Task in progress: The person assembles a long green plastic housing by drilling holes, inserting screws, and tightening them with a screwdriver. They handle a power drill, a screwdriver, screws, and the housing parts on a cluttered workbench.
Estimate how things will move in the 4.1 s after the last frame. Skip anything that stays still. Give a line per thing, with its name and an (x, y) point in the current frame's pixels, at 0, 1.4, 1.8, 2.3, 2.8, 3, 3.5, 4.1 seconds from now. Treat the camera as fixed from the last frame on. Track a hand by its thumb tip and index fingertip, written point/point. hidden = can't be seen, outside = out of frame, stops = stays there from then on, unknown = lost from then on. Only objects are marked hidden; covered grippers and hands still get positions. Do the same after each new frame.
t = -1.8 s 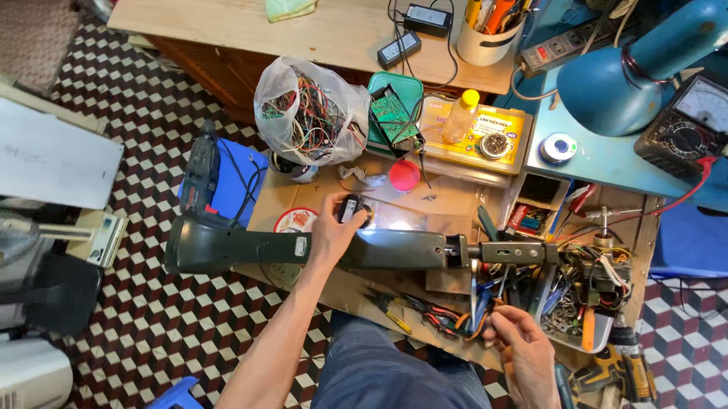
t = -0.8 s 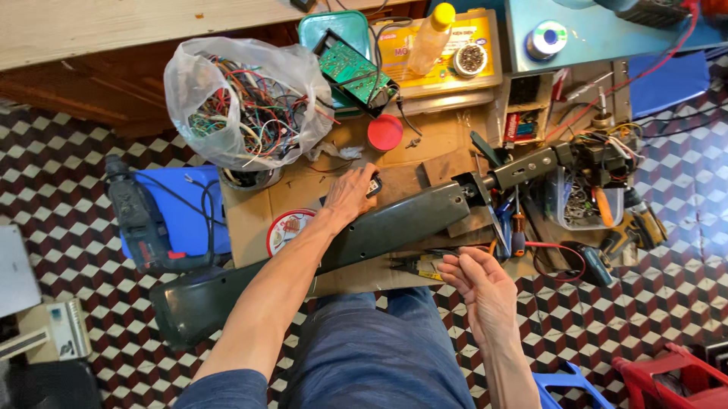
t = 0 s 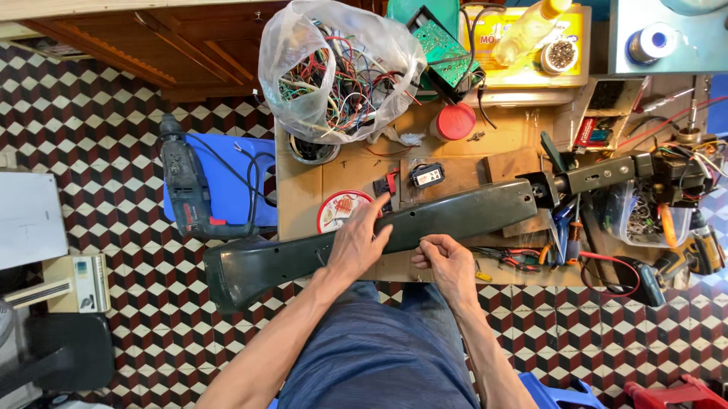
long dark green plastic housing: (387, 233) (408, 217) (388, 228) (390, 224) (390, 242) (387, 242) (390, 244) (389, 249)
yellow and black cordless drill: (696, 252) (696, 252) (714, 266) outside (588, 365) (517, 361) (481, 323) (464, 287)
left hand: (391, 230)/(386, 195) (403, 238)/(390, 194) (396, 251)/(381, 199) (415, 246)/(408, 195) (416, 258)/(416, 203) (420, 263)/(416, 206) (423, 263)/(421, 207) (427, 265)/(423, 207)
right hand: (425, 242)/(420, 238) (650, 279)/(646, 280) (658, 269)/(666, 272) (712, 327)/outside (545, 365)/(565, 339) (477, 370)/(493, 343) (452, 340)/(468, 322) (445, 308)/(460, 293)

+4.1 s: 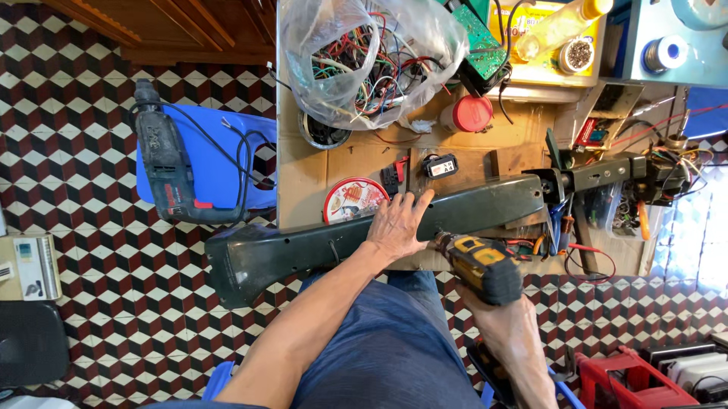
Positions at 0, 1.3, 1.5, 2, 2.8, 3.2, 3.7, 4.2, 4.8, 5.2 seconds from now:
yellow and black cordless drill: (483, 268) (479, 272) (475, 272) (472, 277) (479, 272) (479, 262) (489, 270) (529, 304) (481, 266) (481, 266)
right hand: (460, 288)/(469, 274) (467, 296)/(470, 281) (461, 295)/(464, 285) (465, 299)/(469, 288) (464, 295)/(468, 285) (455, 282)/(473, 265) (463, 290)/(477, 268) (487, 320)/(500, 296) (459, 287)/(472, 274) (470, 288)/(480, 256)

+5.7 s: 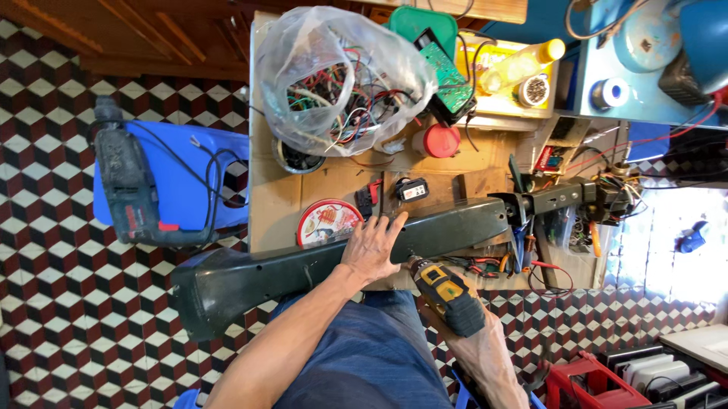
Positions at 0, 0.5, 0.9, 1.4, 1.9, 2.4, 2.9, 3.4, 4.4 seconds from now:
right hand: (428, 319)/(432, 303) (416, 319)/(432, 311) (441, 325)/(445, 316) (437, 324)/(438, 308) (439, 324)/(438, 309) (438, 334)/(443, 325) (435, 337)/(439, 319) (435, 337)/(439, 320) (427, 313)/(432, 296)

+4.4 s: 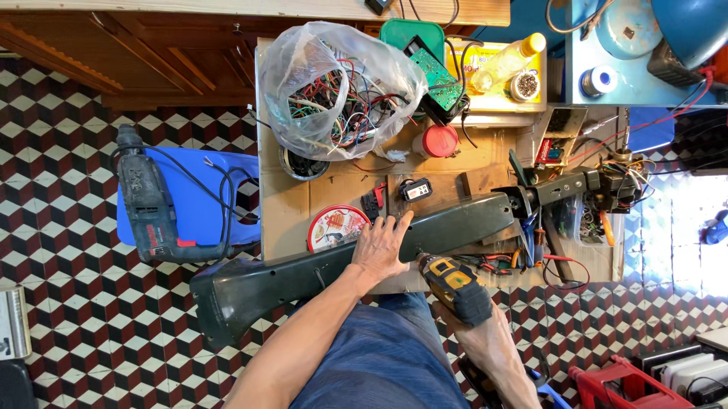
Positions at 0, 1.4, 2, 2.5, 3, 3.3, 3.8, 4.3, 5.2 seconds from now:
long dark green plastic housing: (366, 252) (364, 252) (375, 236) (358, 225) (410, 252) (405, 255) (369, 254) (368, 254) (388, 248)
yellow and black cordless drill: (456, 289) (498, 319) (564, 369) (636, 313) (585, 255) (584, 247) (578, 248) stops
left hand: (406, 266)/(409, 211) (402, 267)/(404, 209) (402, 254)/(405, 199) (372, 249)/(375, 191) (442, 256)/(430, 207) (466, 245)/(454, 200) (466, 243)/(466, 195) (455, 250)/(454, 199) (453, 250)/(452, 198)
right hand: (436, 308)/(440, 292) (460, 334)/(469, 309) (529, 361)/(541, 349) (639, 302)/(634, 293) (591, 251)/(579, 244) (580, 259)/(577, 261) (484, 216)/(468, 213) (476, 214)/(461, 217) (481, 214)/(466, 212)

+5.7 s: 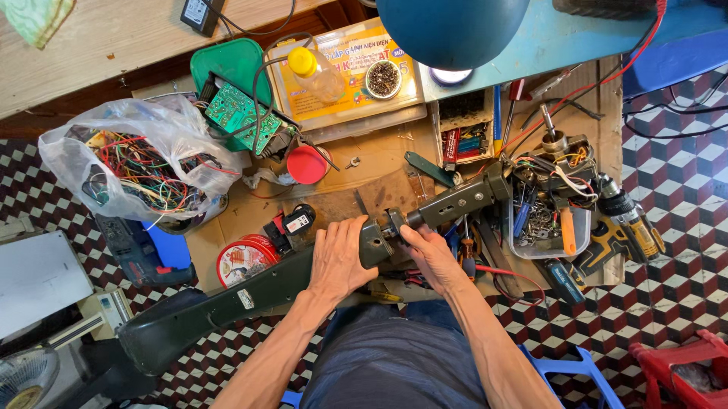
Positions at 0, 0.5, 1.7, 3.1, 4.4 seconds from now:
long dark green plastic housing: (279, 283) (277, 284) (274, 288) (256, 300) (266, 293)
left hand: (372, 269)/(363, 216) (372, 270)/(363, 218) (388, 260)/(369, 218) (384, 261)/(363, 223) (392, 261)/(368, 218)
right hand: (406, 229)/(397, 219) (398, 236)/(392, 224) (397, 235)/(388, 231) (416, 205)/(415, 190) (366, 162)/(366, 153)

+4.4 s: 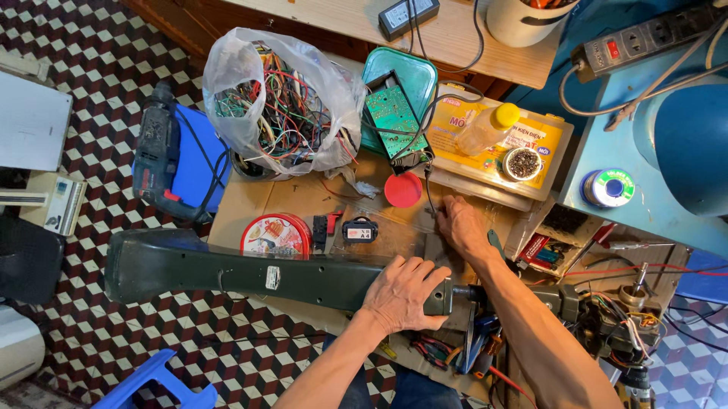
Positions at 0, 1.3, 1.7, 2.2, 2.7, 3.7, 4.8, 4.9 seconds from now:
left hand: (441, 319)/(443, 269) (435, 307)/(446, 278) (436, 311)/(444, 277) (434, 308)/(446, 277) (433, 305)/(445, 277) (438, 308)/(446, 278) (431, 310)/(448, 278) (432, 306)/(448, 278)
right hand: (439, 214)/(443, 207) (441, 303)/(448, 296) (439, 311)/(457, 293) (436, 307)/(446, 301) (438, 301)/(449, 302) (438, 301)/(446, 297) (443, 297)/(450, 304) (442, 297)/(451, 305)

